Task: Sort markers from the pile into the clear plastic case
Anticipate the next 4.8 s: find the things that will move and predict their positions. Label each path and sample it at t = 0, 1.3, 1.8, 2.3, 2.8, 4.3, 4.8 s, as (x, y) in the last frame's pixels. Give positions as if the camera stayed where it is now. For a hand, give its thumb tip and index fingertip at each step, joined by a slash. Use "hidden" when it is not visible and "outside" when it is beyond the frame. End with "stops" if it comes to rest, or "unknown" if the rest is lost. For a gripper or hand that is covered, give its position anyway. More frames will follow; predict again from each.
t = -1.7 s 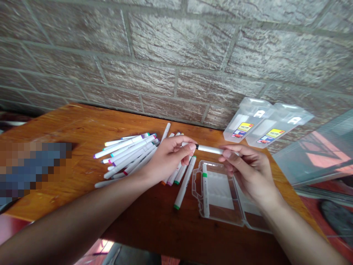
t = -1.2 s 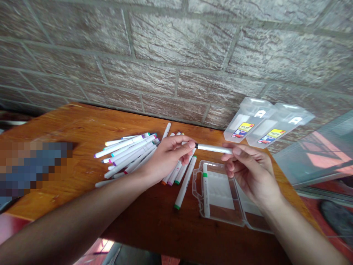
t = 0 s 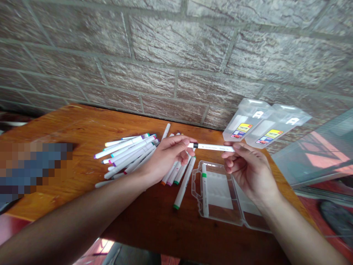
white marker with black band: (211, 147) (216, 150) (216, 152) (216, 151) stops
left hand: (194, 140)/(197, 143) (207, 157)/(215, 145) (200, 149)/(212, 149) (205, 154)/(215, 149) (204, 152)/(213, 150) (199, 146)/(206, 146) (203, 151)/(210, 144)

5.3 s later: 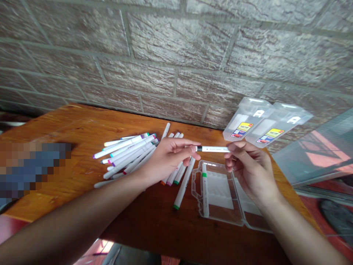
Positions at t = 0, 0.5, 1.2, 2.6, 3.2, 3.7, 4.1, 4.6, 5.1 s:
white marker with black band: (212, 149) (214, 158) (212, 164) (206, 154) (201, 148) (198, 148) (203, 160) (212, 179) (212, 179)
left hand: (199, 148)/(203, 146) (202, 156)/(205, 154) (204, 162)/(207, 164) (198, 147)/(198, 149) (191, 138)/(189, 139) (196, 139)/(195, 139) (207, 166)/(212, 156) (211, 184)/(228, 175) (208, 182)/(230, 174)
right hand: (230, 146)/(229, 149) (211, 160)/(213, 156) (207, 166)/(209, 166) (213, 159)/(212, 160) (220, 158)/(212, 150) (207, 165)/(203, 157) (205, 169)/(202, 162) (209, 167)/(204, 162) (209, 167)/(204, 161)

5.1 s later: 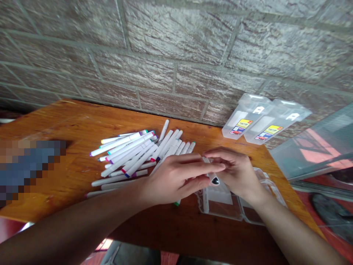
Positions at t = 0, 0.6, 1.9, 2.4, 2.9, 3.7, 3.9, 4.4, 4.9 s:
white marker with black band: (212, 175) (212, 174) (216, 161) (214, 165) (209, 169) (213, 177) (212, 176) (211, 175) (219, 188)
left hand: (209, 179)/(232, 170) (209, 173)/(225, 167) (210, 164)/(212, 151) (210, 178)/(222, 167) (208, 170)/(215, 161) (208, 177)/(219, 168) (209, 178)/(219, 168) (208, 176)/(220, 167) (220, 192)/(227, 191)
right hand: (209, 164)/(204, 158) (208, 164)/(204, 159) (215, 156)/(215, 159) (214, 155)/(216, 168) (207, 162)/(209, 151) (208, 167)/(201, 161) (209, 168)/(201, 162) (205, 169)/(201, 151) (210, 158)/(204, 156)

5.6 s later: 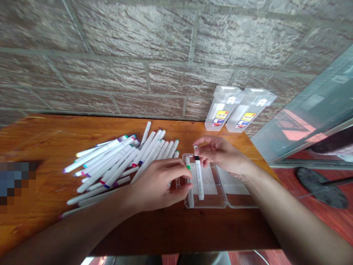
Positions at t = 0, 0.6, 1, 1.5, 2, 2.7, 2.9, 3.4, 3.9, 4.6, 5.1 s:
white marker with black band: (199, 174) (197, 173) (196, 175) (195, 176) (194, 177) (194, 178) (194, 177) (195, 181) stops
left hand: (190, 183)/(192, 183) (200, 214)/(203, 203) (199, 211)/(201, 204) (198, 212)/(200, 203) (199, 213)/(200, 204) (198, 210)/(197, 202) (199, 210)/(197, 203) (196, 191)/(194, 187) (126, 133)/(126, 133) (115, 140)/(112, 142) (164, 130)/(161, 132)
right hand: (191, 154)/(194, 148) (190, 159)/(194, 154) (191, 159)/(192, 159) (191, 161)/(191, 160) (190, 161)/(191, 162) (190, 161)/(191, 162) (190, 161)/(191, 163) (196, 150)/(197, 155) (195, 147)/(199, 156) (195, 147)/(198, 155) (188, 138)/(190, 150)

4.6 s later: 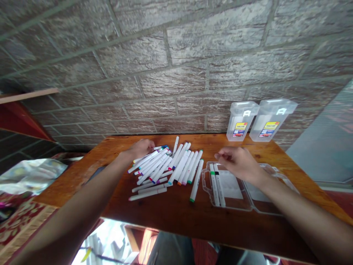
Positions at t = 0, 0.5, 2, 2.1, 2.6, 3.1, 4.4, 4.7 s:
white marker with blue cap: hidden (187, 135) (211, 151) (212, 152) (212, 152) (213, 152) (217, 151) (217, 151)
left hand: (155, 151)/(153, 152) (191, 141)/(188, 143) (196, 154)/(203, 149) (196, 154)/(203, 150) (200, 160)/(205, 151) (199, 157)/(204, 151) (198, 151)/(205, 149) (201, 159)/(205, 150)
right hand: (216, 155)/(220, 163) (209, 147)/(212, 156) (222, 144)/(225, 147) (223, 145)/(224, 147) (222, 144)/(225, 147) (223, 144)/(225, 146) stops

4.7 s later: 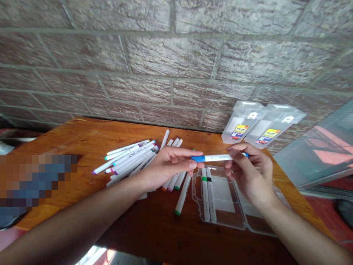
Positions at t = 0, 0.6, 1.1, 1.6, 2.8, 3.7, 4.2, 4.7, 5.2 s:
white marker with blue cap: (219, 158) (220, 158) (217, 160) (215, 162) (210, 165) (207, 163) (202, 159) (200, 157) (205, 162)
left hand: (197, 165)/(204, 154) (196, 159)/(202, 153) (197, 159)/(199, 155) (198, 158)/(197, 159) (201, 167)/(200, 165) (197, 162)/(198, 160) (193, 153)/(193, 154) (189, 149)/(189, 152) (198, 160)/(198, 160)
right hand: (230, 150)/(230, 152) (230, 151)/(229, 153) (221, 156)/(221, 155) (217, 159)/(214, 158) (204, 167)/(209, 165) (205, 166)/(207, 163) (208, 164)/(205, 158) (212, 162)/(207, 157) (205, 165)/(206, 161)

